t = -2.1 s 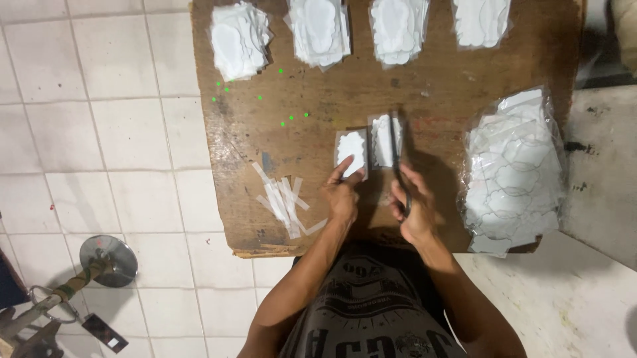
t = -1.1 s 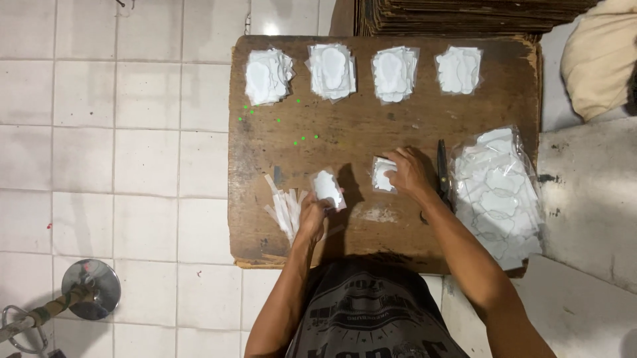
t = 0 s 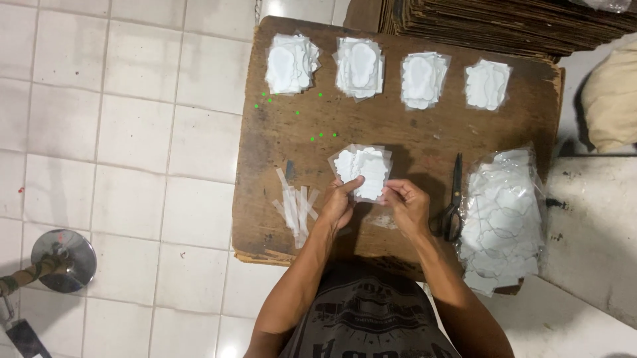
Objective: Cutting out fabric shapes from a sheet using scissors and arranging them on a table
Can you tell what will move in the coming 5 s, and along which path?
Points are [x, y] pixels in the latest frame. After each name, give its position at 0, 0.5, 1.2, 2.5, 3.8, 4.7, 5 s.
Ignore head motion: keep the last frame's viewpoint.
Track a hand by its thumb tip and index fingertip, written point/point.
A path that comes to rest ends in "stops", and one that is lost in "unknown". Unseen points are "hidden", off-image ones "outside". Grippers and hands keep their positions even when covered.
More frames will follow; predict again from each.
white fabric shape on clear backing: [346, 165] [284, 163] [291, 140] [278, 160] [332, 145] [494, 77] [486, 86]
bunch of cut white fabric shapes: [370, 174] [305, 157] [313, 134] [297, 155] hidden hidden hidden
left hand: [369, 174]/[363, 169] [305, 159]/[298, 166] [314, 135]/[307, 133] [300, 154]/[290, 163] [330, 138]/[340, 137] [362, 147]/[363, 144] [338, 155]/[342, 154]
right hand: [385, 192]/[386, 184] [330, 95]/[331, 90] [349, 133]/[350, 129] [349, 145]/[352, 132] [406, 117]/[406, 111] [503, 94]/[505, 90] [496, 124]/[518, 118]

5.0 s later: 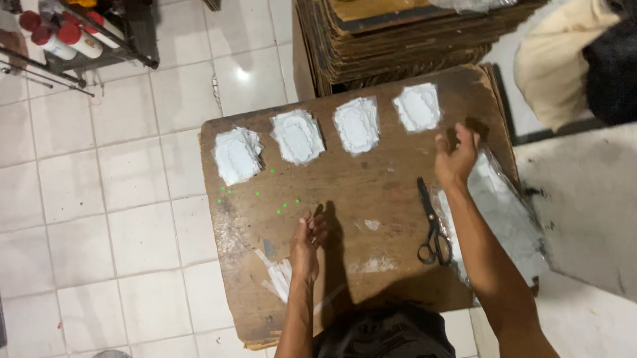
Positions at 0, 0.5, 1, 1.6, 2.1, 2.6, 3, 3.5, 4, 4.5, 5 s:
black scissors: [432, 225] [432, 225] [432, 225] [432, 225] [432, 225] [432, 225] [432, 225] [430, 221] [427, 240] [381, 280] [370, 259]
clear strip of white fabric shapes: hidden [486, 223] [480, 218] [500, 335] [353, 255] [324, 209] [324, 218] stops
left hand: [302, 220]/[309, 214] [322, 245]/[332, 237] [340, 284]/[348, 275] [450, 323]/[442, 300] [350, 268]/[328, 253] [314, 251]/[321, 246] [352, 224]/[341, 216] stops
right hand: [439, 138]/[457, 127] [503, 278]/[505, 277] [481, 251]/[496, 251] [520, 331]/[526, 316] [412, 309]/[412, 284] [367, 207]/[367, 194] [366, 205]/[365, 192] [421, 248]/[434, 234] [410, 262]/[422, 242] [388, 296]/[385, 283] [373, 275]/[374, 265]

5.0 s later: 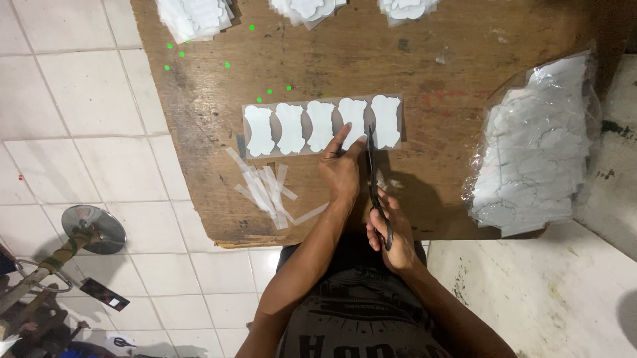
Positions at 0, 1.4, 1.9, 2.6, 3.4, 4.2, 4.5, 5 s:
black scissors: [375, 189] [374, 174] [376, 162] [425, 107] [381, 194] [380, 189] [380, 181] [379, 172]
clear strip of white fabric shapes: [321, 126] [319, 128] [322, 130] [337, 130] [341, 124] stops
right hand: [375, 210]/[375, 192] [368, 196]/[372, 178] [371, 183]/[376, 166] [392, 147]/[431, 113] [387, 217]/[385, 196] [375, 214]/[383, 192] [376, 204]/[383, 182] [375, 196]/[381, 175]

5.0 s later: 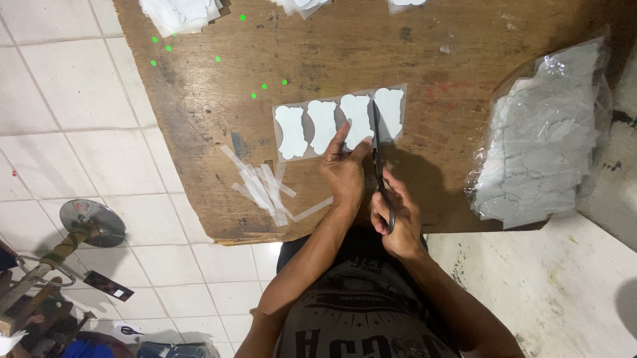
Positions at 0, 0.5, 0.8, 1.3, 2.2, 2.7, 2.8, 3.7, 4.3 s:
black scissors: [380, 169] [382, 154] [385, 153] [433, 112] [387, 198] [387, 196] [386, 195] [387, 179] [386, 167]
clear strip of white fabric shapes: [340, 122] [340, 123] [327, 132] [356, 130] stops
right hand: [376, 194]/[382, 172] [378, 177]/[385, 156] [386, 178]/[390, 156] [397, 151]/[443, 115] [392, 224]/[390, 202] [384, 222]/[390, 198] [384, 223]/[389, 200] [384, 204]/[390, 180] [381, 190]/[388, 169]

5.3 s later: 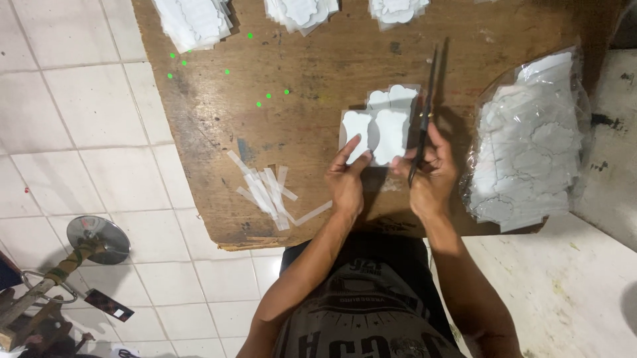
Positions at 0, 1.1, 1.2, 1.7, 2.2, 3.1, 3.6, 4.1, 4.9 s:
black scissors: [424, 119] [386, 195] [386, 194] [386, 194] [387, 181] [396, 160] [467, 133] [460, 148] [460, 148]
clear strip of white fabric shapes: [374, 136] [376, 128] [376, 129] [378, 129] [377, 130] [353, 139] [315, 180] [315, 226] [299, 148]
bunch of cut white fabric shapes: [394, 99] [394, 99] [394, 99] [394, 99] [394, 99] [394, 99] [394, 99] [394, 161] [312, 259]
left hand: [371, 153]/[357, 136] [374, 146]/[359, 131] [375, 146]/[359, 130] [378, 148]/[361, 132] [380, 149]/[363, 132] [368, 157]/[348, 136] [328, 198]/[317, 184] [329, 227]/[319, 228] [339, 162]/[317, 141]
right hand: [393, 159]/[432, 123] [390, 219]/[389, 199] [389, 218]/[388, 198] [383, 221]/[389, 200] [385, 205]/[389, 184] [392, 187]/[401, 164] [415, 152]/[428, 122] [372, 130]/[374, 104] [357, 170]/[380, 130]

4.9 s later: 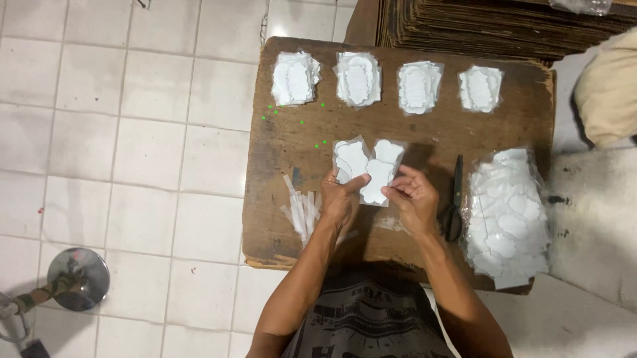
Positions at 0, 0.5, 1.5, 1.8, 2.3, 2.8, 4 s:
clear strip of white fabric shapes: [348, 162] [302, 145] [310, 140] [335, 127] [334, 136] [358, 141] [364, 173]
bunch of cut white fabric shapes: [379, 174] [328, 148] [312, 141] [338, 129] [336, 141] [358, 148] [361, 136]
left hand: [375, 174]/[361, 161] [325, 148]/[313, 147] [325, 137]/[312, 137] [354, 136]/[339, 127] [349, 141]/[337, 136] [372, 150]/[361, 146] [307, 93]/[295, 85]
right hand: [383, 190]/[401, 165] [359, 151]/[361, 139] [363, 91]/[374, 77] [350, 133]/[354, 119] [430, 90]/[434, 84] [371, 168]/[374, 155] [367, 149]/[370, 147]

